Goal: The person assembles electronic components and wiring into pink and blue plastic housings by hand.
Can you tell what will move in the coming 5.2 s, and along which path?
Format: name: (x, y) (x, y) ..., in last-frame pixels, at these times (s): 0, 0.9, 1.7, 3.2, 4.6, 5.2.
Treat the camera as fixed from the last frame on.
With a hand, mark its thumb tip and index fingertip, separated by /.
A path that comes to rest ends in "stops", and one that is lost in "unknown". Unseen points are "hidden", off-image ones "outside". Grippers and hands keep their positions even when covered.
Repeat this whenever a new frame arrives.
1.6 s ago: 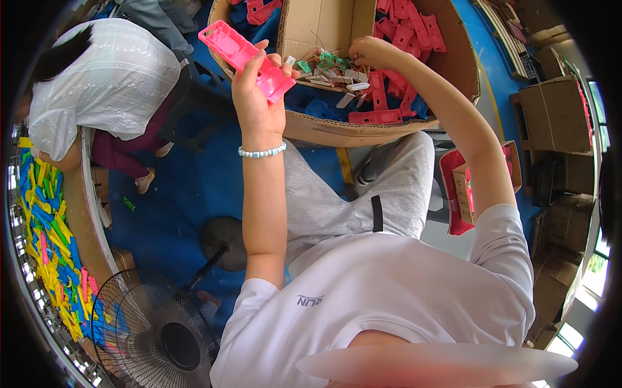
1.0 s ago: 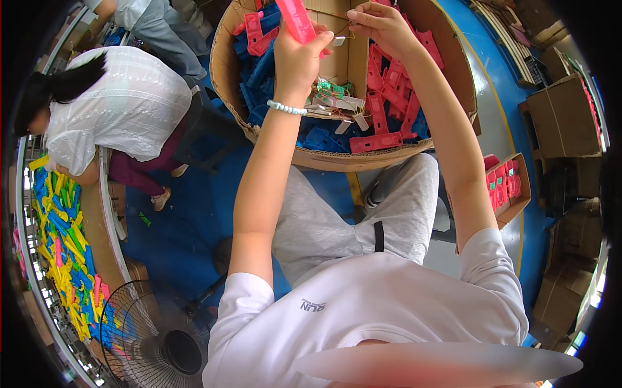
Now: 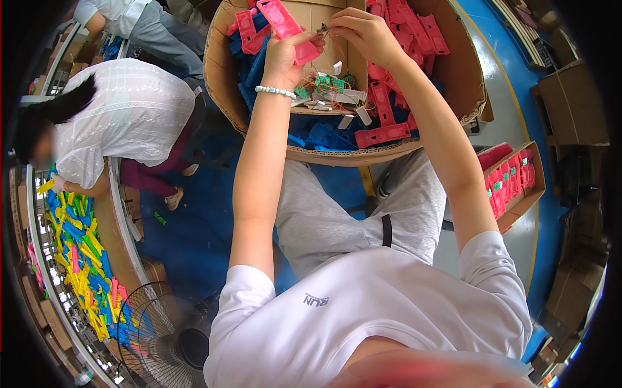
pink plastic housing: (289, 30) (316, 21) (316, 18) (312, 19) (288, 24) (312, 39)
green circuit board with wires and white module: (324, 31) (318, 36) (319, 34) (315, 32) (297, 33) (317, 51)
left hand: (310, 29)/(303, 25) (301, 19)/(298, 5) (312, 32)/(308, 16) (303, 31)/(302, 14) (287, 22)/(276, 4) (315, 29)/(308, 15)
right hand: (335, 28)/(330, 20) (331, 27)/(328, 21) (332, 26)/(332, 22) (329, 25)/(321, 20) (324, 80)/(315, 73) (352, 12)/(356, 0)

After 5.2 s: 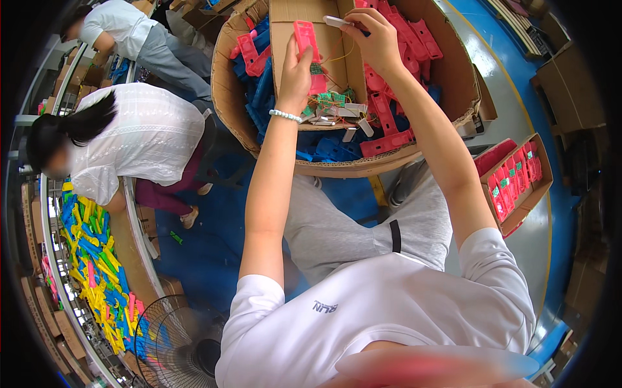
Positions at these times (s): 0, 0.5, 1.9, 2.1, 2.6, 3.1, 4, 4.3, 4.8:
pink plastic housing: (310, 56) (330, 63) (438, 138) (465, 153) (485, 190) (480, 203) (473, 201) (464, 202) (470, 211)
green circuit board with wires and white module: (316, 68) (329, 81) (427, 165) (449, 179) (460, 203) (468, 222) hidden hidden hidden
left hand: (311, 46)/(304, 33) (334, 56)/(331, 38) (433, 133)/(425, 127) (453, 156)/(442, 139) (469, 197)/(469, 176) (482, 193)/(489, 191) (473, 204)/(477, 176) (465, 199)/(477, 182) (473, 209)/(483, 194)
right hand: (344, 26)/(347, 15) (342, 31)/(338, 23) (460, 139)/(453, 110) (479, 163)/(475, 137) (490, 196)/(490, 185) (489, 206)/(493, 191) (470, 204)/(483, 184) (464, 206)/(479, 188) (463, 212)/(475, 197)

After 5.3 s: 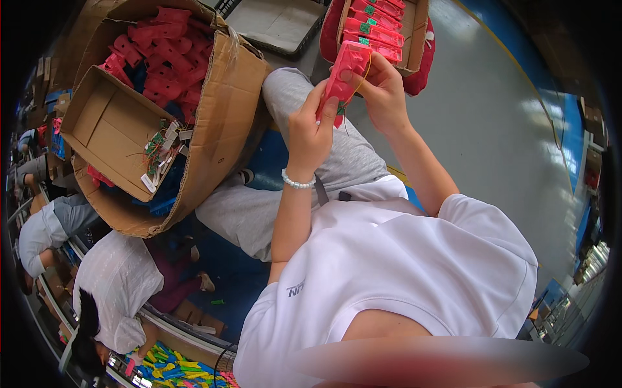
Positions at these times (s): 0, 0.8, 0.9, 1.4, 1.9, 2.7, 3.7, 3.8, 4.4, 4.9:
pink plastic housing: (345, 80) (383, 16) (376, 18) hidden hidden hidden hidden hidden hidden hidden
green circuit board with wires and white module: (341, 108) (373, 13) (366, 15) hidden hidden hidden hidden hidden hidden hidden
blue plastic housing: hidden hidden hidden (197, 66) (238, 50) (116, 220) (80, 189) (80, 186) (88, 173) (86, 179)
green circuit board with wires and white module: hidden hidden hidden hidden hidden hidden (106, 133) (104, 134) (104, 144) (103, 149)
left hand: (333, 97)/(327, 80) (292, 112)/(291, 102) (280, 136)/(279, 127) (175, 172)/(168, 169) (200, 173)/(187, 172) (124, 220)/(117, 194) (90, 174)/(85, 171) (91, 168)/(86, 167) (98, 158)/(90, 158) (96, 164)/(88, 165)
right hand: (343, 77)/(345, 55) (405, 28)/(398, 11) (401, 27)/(388, 16) outside (233, 38)/(230, 33) (105, 178)/(96, 177) (106, 126)/(95, 125) (105, 129)/(96, 129) (103, 137)/(100, 136) (101, 142)/(100, 141)

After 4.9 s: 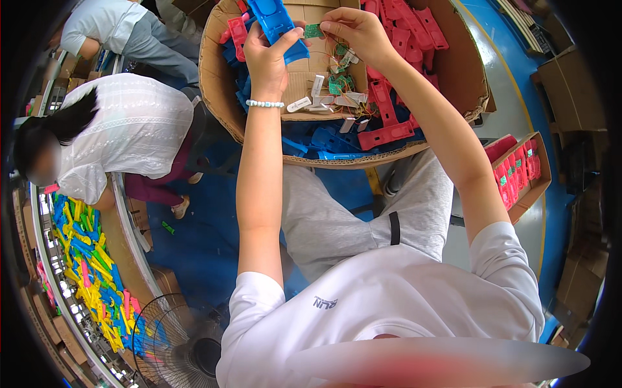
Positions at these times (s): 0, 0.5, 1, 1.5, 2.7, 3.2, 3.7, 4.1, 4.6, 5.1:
blue plastic housing: (278, 24) (270, 20) (289, 26) (302, 26) (282, 27) (274, 27) (275, 26) (263, 31) (286, 36) (319, 42)
green circuit board with wires and white module: (312, 31) (307, 31) (302, 36) (303, 37) (284, 30) (276, 29) (279, 28) (273, 40) (294, 43) (318, 52)
left hand: (300, 31)/(286, 18) (297, 28)/(279, 19) (269, 24)/(270, 9) (290, 29)/(286, 10) (279, 29)/(270, 7) (266, 31)/(254, 15) (269, 29)/(256, 14) (263, 32)/(255, 24) (286, 29)/(287, 22) (318, 31)/(326, 32)
right hand: (323, 25)/(318, 23) (321, 25)/(315, 23) (316, 22)/(314, 22) (315, 27)/(316, 28) (334, 41)/(323, 30) (316, 58)/(310, 41) (318, 56)/(312, 45) (326, 50)/(322, 47) (344, 24)/(341, 18) (342, 4)/outside

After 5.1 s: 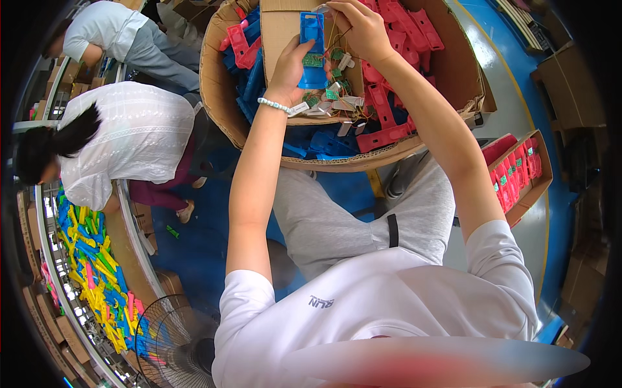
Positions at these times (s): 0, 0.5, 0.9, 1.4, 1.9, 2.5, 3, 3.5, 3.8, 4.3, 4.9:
blue plastic housing: (313, 50) (312, 44) (315, 49) (316, 48) (317, 48) (318, 54) (313, 44) (295, 45) (295, 43) (499, 132) (452, 226)
green circuit board with wires and white module: (313, 60) (314, 54) (317, 62) (318, 61) (317, 64) (320, 71) (315, 62) (354, 80) (388, 99) (462, 155) (441, 224)
left hand: (312, 39)/(321, 40) (312, 33)/(320, 34) (320, 41)/(325, 41) (322, 42)/(327, 41) (320, 41)/(328, 40) (305, 37)/(323, 46) (297, 36)/(294, 29) (292, 39)/(295, 26) (297, 37)/(296, 25) (459, 119)/(461, 90) (467, 220)/(456, 222)
right hand: (335, 12)/(331, 2) (331, 6)/(327, 0) (331, 11)/(325, 3) (329, 13)/(325, 5) (329, 18)/(326, 6) (322, 30)/(315, 26) (314, 36)/(309, 24) (305, 53)/(300, 39) (303, 55)/(298, 38) (454, 111)/(469, 87) (473, 235)/(484, 221)

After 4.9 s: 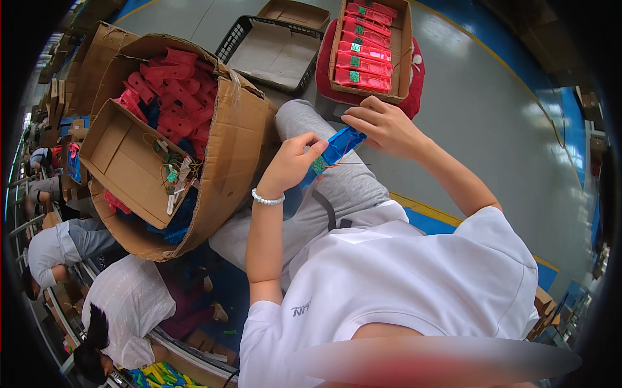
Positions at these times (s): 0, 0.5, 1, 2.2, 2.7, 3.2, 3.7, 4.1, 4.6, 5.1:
blue plastic housing: (330, 155) (371, 36) (369, 38) (354, 43) stops
green circuit board with wires and white module: (319, 166) (365, 33) (367, 35) (335, 44) stops
pink plastic housing: hidden hidden hidden hidden hidden (129, 175) (140, 243) (137, 226) (114, 172) (116, 190)
green circuit board with wires and white module: hidden hidden hidden hidden hidden hidden (175, 168) (160, 171) (135, 172) (133, 171)
left hand: (325, 142)/(325, 152) (277, 147)/(275, 136) (183, 223)/(177, 215) (211, 206)/(201, 207) (206, 201)/(196, 201) (148, 188)/(138, 179) (133, 240)/(133, 224) (139, 214)/(136, 210) (136, 179)/(127, 174) (129, 180)/(120, 178)
right hand: (360, 138)/(348, 120) (389, 55)/(393, 45) (393, 41)/(381, 28) (222, 117)/(209, 122) (222, 103)/(222, 99) (114, 156)/(109, 156) (178, 166)/(170, 170) (162, 171)/(157, 170) (134, 164)/(126, 164) (131, 164)/(128, 164)

